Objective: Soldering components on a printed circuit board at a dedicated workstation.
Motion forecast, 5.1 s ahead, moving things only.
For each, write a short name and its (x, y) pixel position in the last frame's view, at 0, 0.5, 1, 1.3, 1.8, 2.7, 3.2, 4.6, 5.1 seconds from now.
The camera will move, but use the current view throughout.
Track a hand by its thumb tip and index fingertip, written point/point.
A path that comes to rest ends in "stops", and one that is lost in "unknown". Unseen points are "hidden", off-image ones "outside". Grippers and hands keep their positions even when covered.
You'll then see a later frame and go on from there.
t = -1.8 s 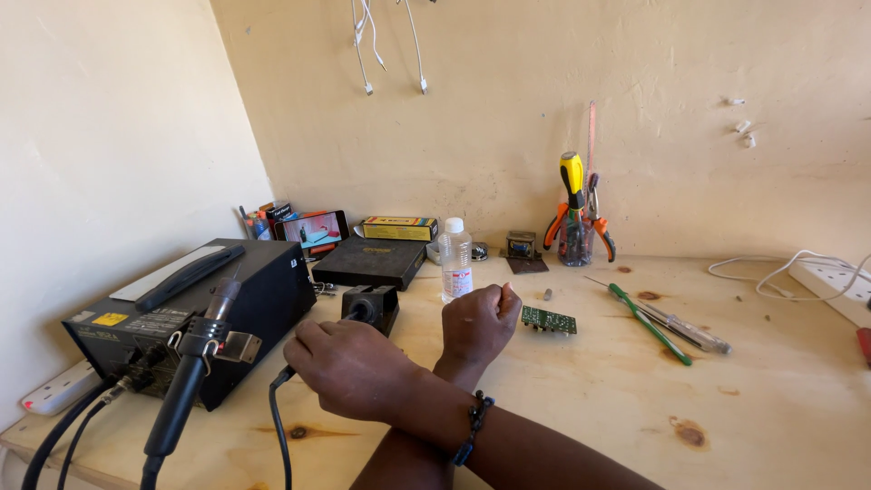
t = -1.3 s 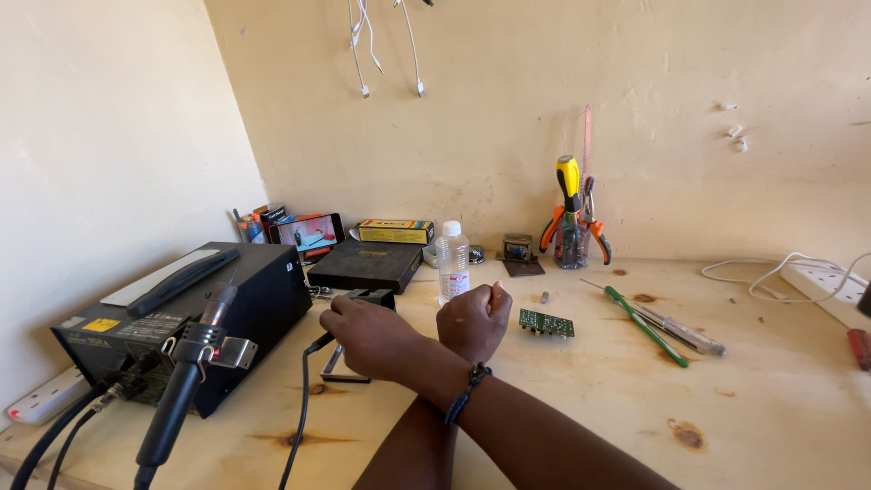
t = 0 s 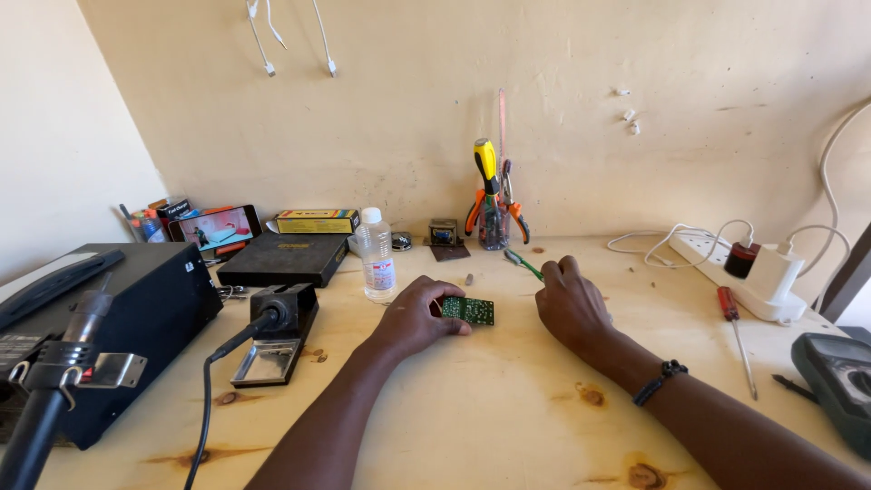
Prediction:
green toothbrush: (538, 274) (491, 298) (498, 294) (492, 299) (488, 297) (517, 270) (515, 282) (483, 265) (515, 279)
left hand: (468, 328)/(461, 294) (461, 322)/(456, 290) (459, 323)/(455, 293) (463, 323)/(461, 293) (461, 322)/(457, 292) (454, 314)/(457, 279) (457, 313)/(460, 278) (457, 263)/(447, 258) (399, 269)/(340, 242)
right hand: (550, 292)/(551, 280) (500, 304)/(505, 302) (504, 293)/(513, 300) (501, 301)/(513, 306) (495, 300)/(509, 305) (522, 271)/(529, 276) (522, 274)/(525, 284) (490, 271)/(489, 268) (524, 287)/(522, 281)

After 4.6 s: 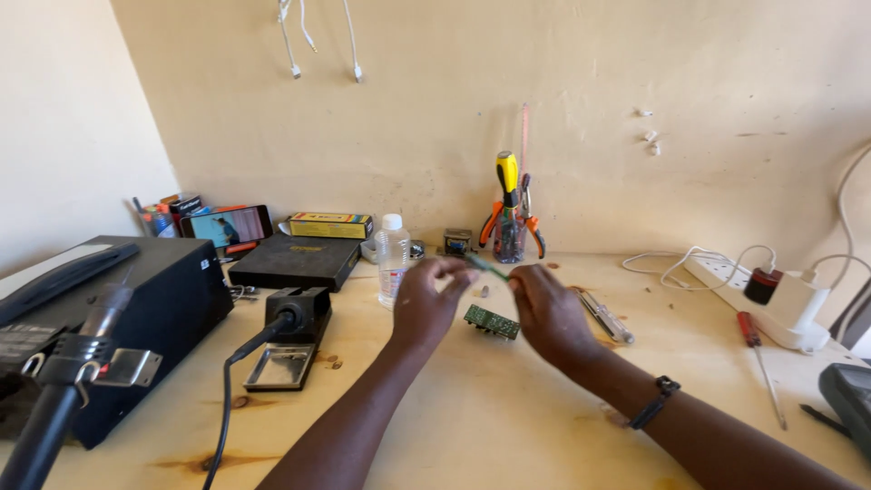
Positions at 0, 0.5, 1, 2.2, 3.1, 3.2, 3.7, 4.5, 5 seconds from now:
green toothbrush: (506, 278) (534, 292) (530, 296) (512, 306) (509, 307) stops
clear plastic bottle with white cap: (393, 259) (393, 256) (427, 258) (426, 268) (441, 271) stops
left hand: (477, 274)/(466, 268) (415, 278)/(356, 247) (442, 297)/(402, 252) (401, 277)/(417, 246) (405, 267)/(433, 248) stops
right hand: (509, 283)/(507, 281) (541, 302)/(539, 295) (537, 305)/(533, 298) (521, 311)/(514, 308) stops

